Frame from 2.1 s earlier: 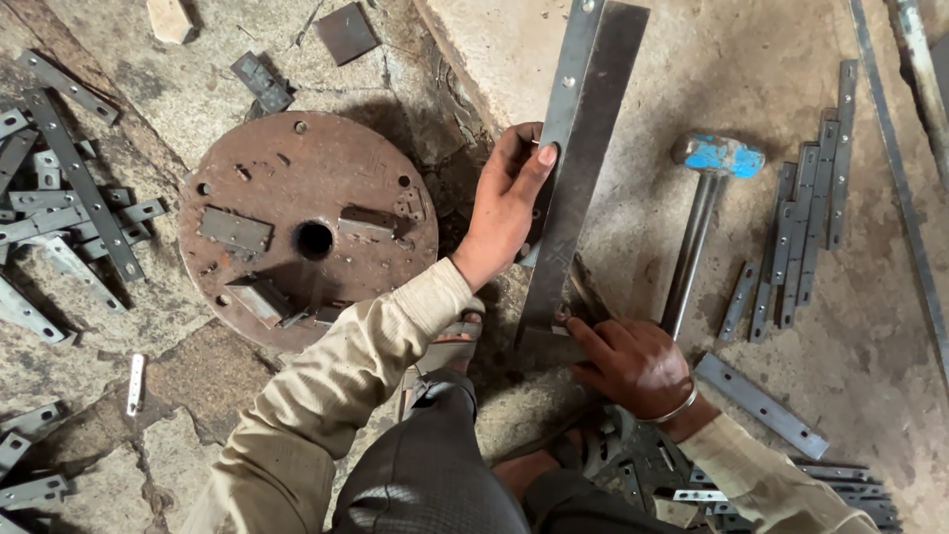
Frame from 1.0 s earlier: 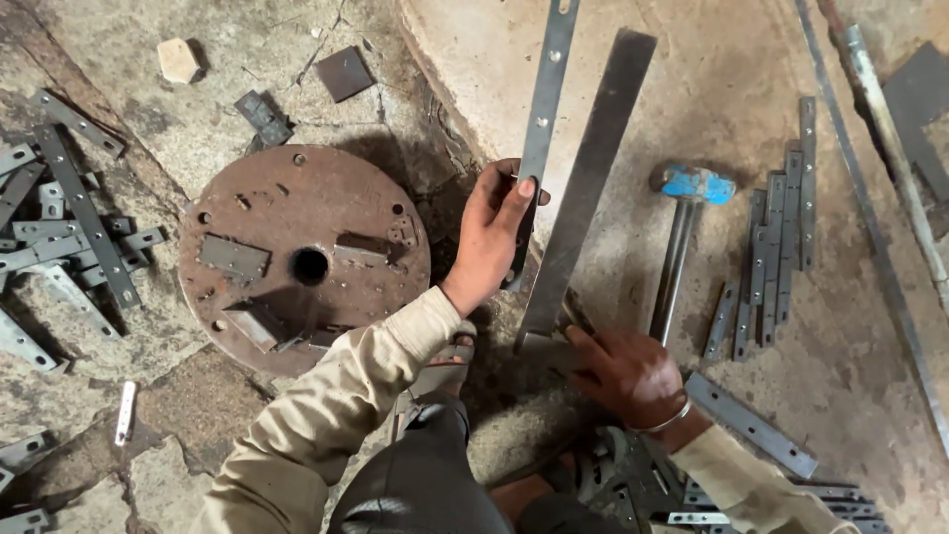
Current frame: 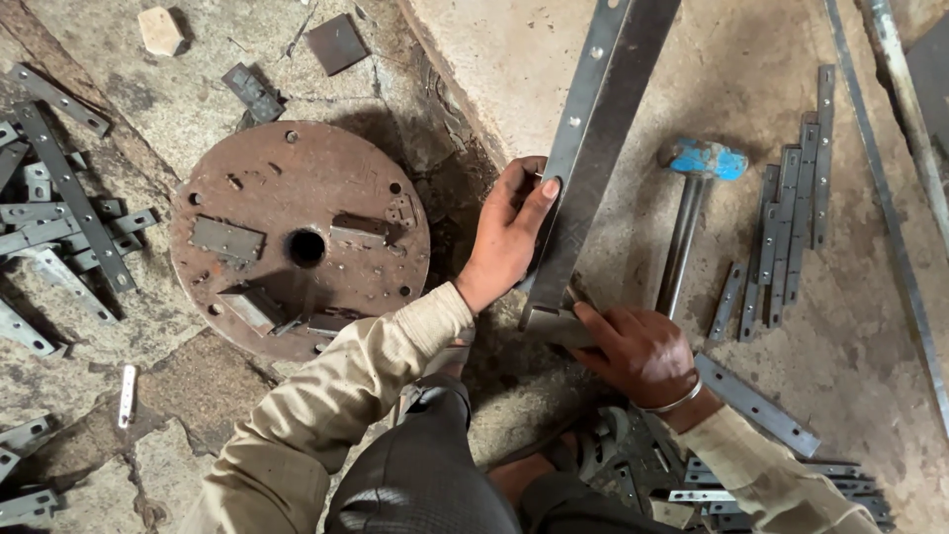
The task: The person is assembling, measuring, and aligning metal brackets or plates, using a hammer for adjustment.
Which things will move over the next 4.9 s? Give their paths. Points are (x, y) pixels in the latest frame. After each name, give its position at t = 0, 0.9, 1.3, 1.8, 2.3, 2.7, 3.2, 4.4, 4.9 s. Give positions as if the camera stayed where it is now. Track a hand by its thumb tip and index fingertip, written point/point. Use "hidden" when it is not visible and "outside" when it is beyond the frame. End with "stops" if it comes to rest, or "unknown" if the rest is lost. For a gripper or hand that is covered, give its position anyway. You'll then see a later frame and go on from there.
perforated metal bracket strip: (574, 125) (580, 122) (579, 125) (578, 127) (575, 132) (576, 131) (578, 134) (547, 151) (535, 209)
steel try square: (598, 166) (600, 171) (599, 174) (599, 170) (599, 167) (600, 168) (601, 172) (767, 187) (804, 284)
left hand: (552, 182)/(555, 176) (554, 186)/(556, 176) (554, 189)/(556, 181) (553, 190)/(556, 183) (550, 192)/(554, 186) (550, 192)/(555, 185) (553, 194)/(557, 189) (546, 197)/(544, 190) (563, 222)/(561, 220)
right hand: (578, 353)/(582, 307) (575, 353)/(578, 307) (574, 354)/(579, 307) (577, 357)/(578, 309) (575, 361)/(576, 310) (575, 361)/(576, 310) (576, 363)/(577, 312) (666, 283)/(688, 275) (716, 299)/(741, 299)

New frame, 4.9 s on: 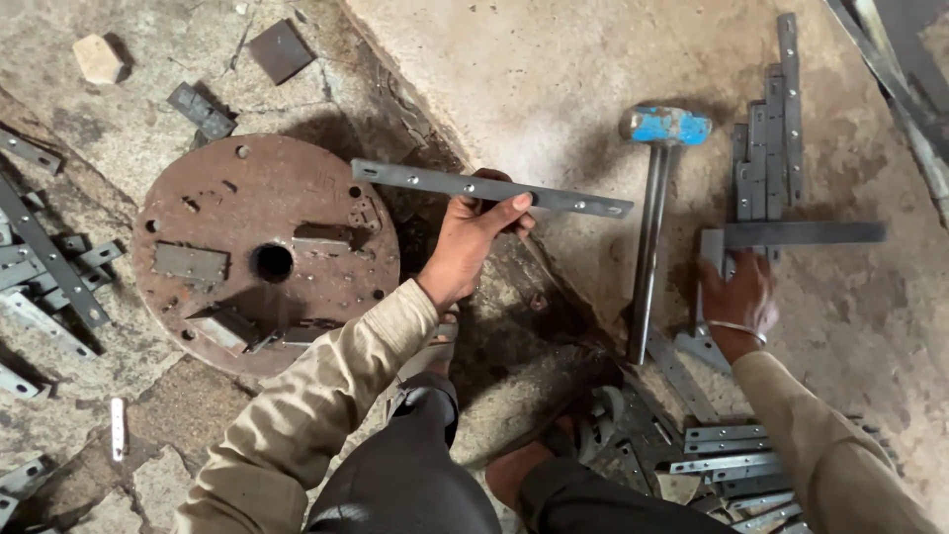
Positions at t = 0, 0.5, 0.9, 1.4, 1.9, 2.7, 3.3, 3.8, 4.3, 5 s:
perforated metal bracket strip: (492, 190) (522, 204) (553, 190) (536, 167) (518, 173) (517, 174) (518, 174) (508, 181) (561, 196) (575, 182)
blue-headed hammer: (654, 193) (654, 193) (654, 193) (644, 202) (580, 201) (593, 205) (594, 168) (628, 165) (642, 178) (640, 178)
left hand: (522, 200)/(521, 198) (455, 176)/(400, 150) (483, 232)/(467, 235) (481, 212)/(466, 215) (470, 213)/(461, 220) (466, 225)/(456, 230) (458, 231)/(447, 238) (461, 239)/(449, 249) (531, 174)/(578, 225) (537, 146)/(588, 206)
right hand: (699, 260)/(726, 256) (618, 237)/(622, 230) (635, 197)/(665, 203) (631, 248)/(640, 258) (601, 235)/(597, 257) (612, 233)/(625, 234) (634, 206)/(622, 235) (641, 203)/(638, 223) (650, 226)/(669, 214) (654, 227)/(670, 218)

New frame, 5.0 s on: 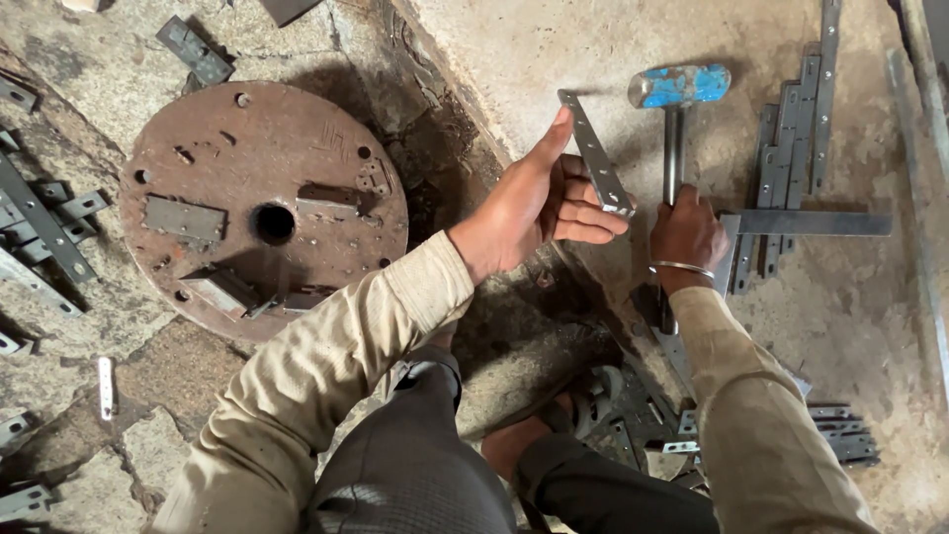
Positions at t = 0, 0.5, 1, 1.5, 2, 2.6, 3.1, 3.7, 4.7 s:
perforated metal bracket strip: (595, 154) (584, 165) (544, 174) (576, 100) (575, 97) (573, 92) (568, 93) (572, 98) (118, 93)
steel try square: (796, 223) (796, 223) (787, 227) (690, 144) (603, 133) (601, 132) (595, 134) (606, 124) (731, 188)
left hand: (558, 111)/(605, 181) (551, 138)/(600, 190) (521, 216)/(525, 236) (542, 186)/(542, 193) (545, 192)/(552, 196) (543, 191)/(550, 193) (542, 190)/(545, 196) (545, 186)/(548, 191) (234, 155)/(248, 144)
right hand: (662, 207)/(680, 199) (674, 208)/(687, 212) (686, 282)/(717, 262) (625, 315)/(651, 293) (567, 344)/(589, 301) (568, 343)/(589, 303) (567, 345)/(587, 300) (568, 344)/(590, 302) (679, 254)/(711, 266)

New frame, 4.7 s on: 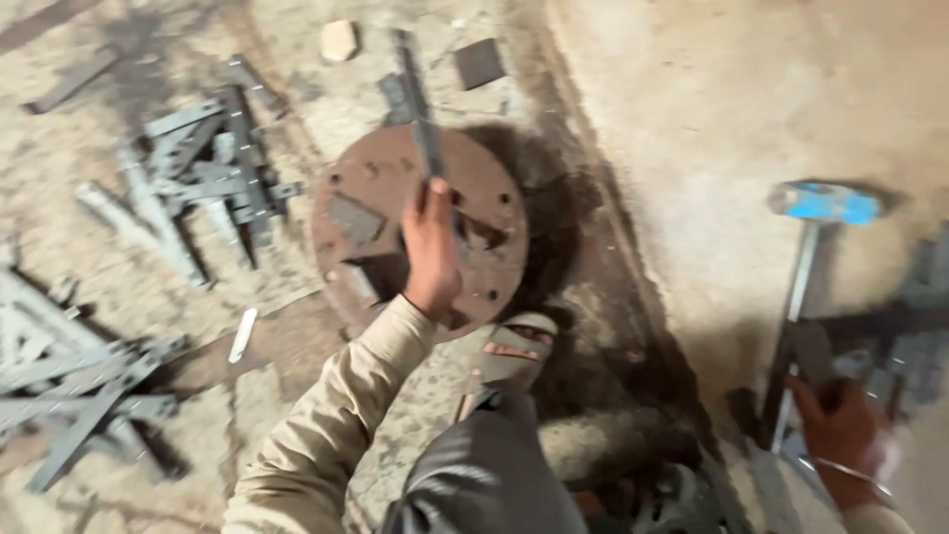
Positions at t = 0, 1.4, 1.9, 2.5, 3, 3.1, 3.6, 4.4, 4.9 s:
perforated metal bracket strip: (423, 126) hidden hidden (291, 229) (291, 229) (291, 229) (291, 229) hidden hidden
steel try square: (875, 326) (934, 489) stops
blue-headed hammer: (805, 267) (805, 267) (805, 267) (805, 267) (795, 287) (792, 286) (805, 291) (843, 316) (832, 291)
perforated metal bracket strip: hidden hidden (910, 334) (670, 246) (677, 231) (673, 233) (612, 240) (675, 216) (661, 228)
left hand: (444, 183)/(451, 178) (580, 190)/(595, 156) (715, 324)/(715, 292) (665, 280)/(668, 298) (661, 241)/(682, 275) (659, 243)/(680, 277) (579, 296)/(591, 316) (620, 267)/(605, 293) (604, 281)/(588, 308)
right hand: (790, 383)/(824, 407) (842, 393)/(860, 426) (867, 378)/(883, 381) (720, 320)/(694, 328) (772, 325)/(797, 321) (772, 326)/(800, 325) (774, 336)/(796, 339) (788, 348)/(779, 351) (783, 333)/(777, 330)

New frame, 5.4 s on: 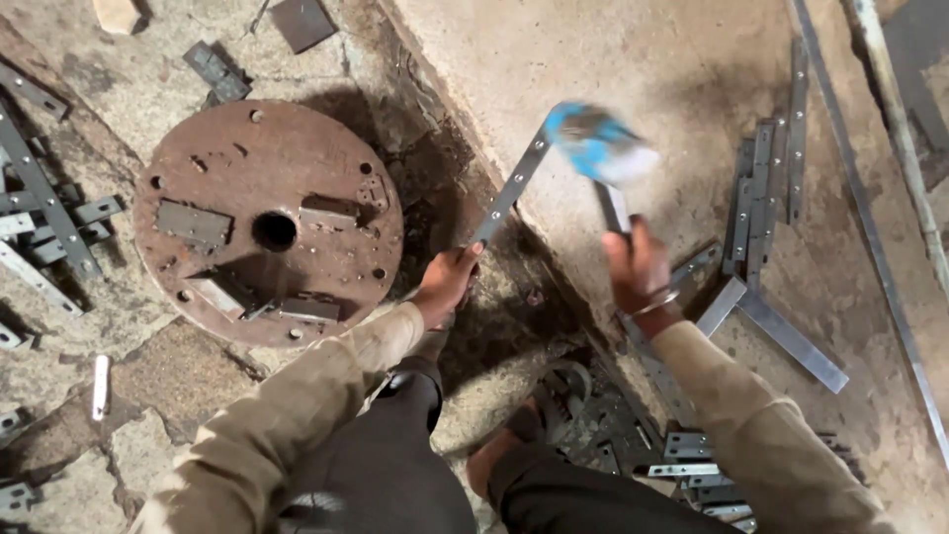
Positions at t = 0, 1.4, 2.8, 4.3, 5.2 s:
blue-headed hammer: (608, 190) (620, 151) (713, 175) (646, 190) (641, 188)
perforated metal bracket strip: (516, 179) (509, 189) (519, 186) (585, 180) (543, 182)
left hand: (479, 243)/(473, 274) (466, 260)/(461, 290) (482, 238)/(485, 251) (575, 183)/(605, 217) (519, 260)/(519, 272)
right hand: (614, 230)/(618, 233) (624, 193)/(634, 220) (688, 229)/(678, 225) (643, 227)/(652, 244) (638, 228)/(636, 253)

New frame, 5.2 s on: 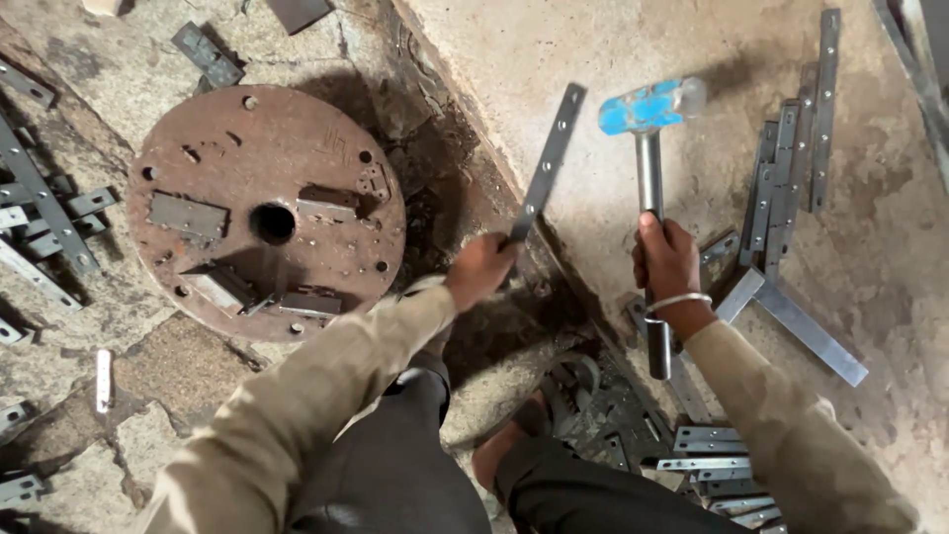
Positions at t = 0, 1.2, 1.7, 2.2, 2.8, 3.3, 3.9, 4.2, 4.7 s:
blue-headed hammer: (649, 175) (654, 197) (638, 182) (650, 170) (647, 172) (689, 221) (598, 206) (620, 205) (644, 185)
perforated metal bracket strip: (546, 166) (534, 179) (552, 174) (585, 150) (554, 175) (563, 116) (553, 136) (540, 155) (541, 147)
left hand: (520, 248)/(520, 260) (503, 249)/(495, 277) (532, 251)/(538, 265) (576, 167)/(606, 207) (545, 259)/(551, 268) (537, 204)/(529, 222) (518, 227)/(506, 249) (509, 244)/(501, 263) (521, 231)/(519, 242)
right hand: (645, 216)/(641, 242) (651, 246)/(647, 251) (639, 223)/(654, 242) (641, 209)/(640, 231) (638, 212)/(635, 235) (674, 264)/(654, 261) (616, 242)/(613, 260) (625, 244)/(624, 247) (629, 236)/(638, 244)

